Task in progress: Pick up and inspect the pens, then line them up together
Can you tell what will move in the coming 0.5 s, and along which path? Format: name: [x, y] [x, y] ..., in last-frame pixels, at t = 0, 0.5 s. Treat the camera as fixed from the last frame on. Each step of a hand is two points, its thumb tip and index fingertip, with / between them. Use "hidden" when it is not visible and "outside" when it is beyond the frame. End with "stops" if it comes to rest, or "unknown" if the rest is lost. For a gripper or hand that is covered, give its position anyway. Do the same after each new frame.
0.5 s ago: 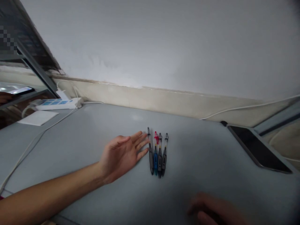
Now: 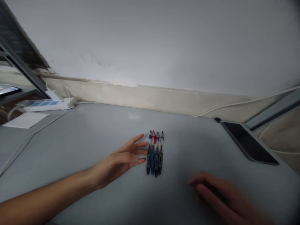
black and clear pen: [149, 153] [159, 156]
left hand: [139, 159]/[145, 136] [142, 196]/[154, 150]
right hand: [196, 185]/[190, 185] [192, 172]/[185, 167]

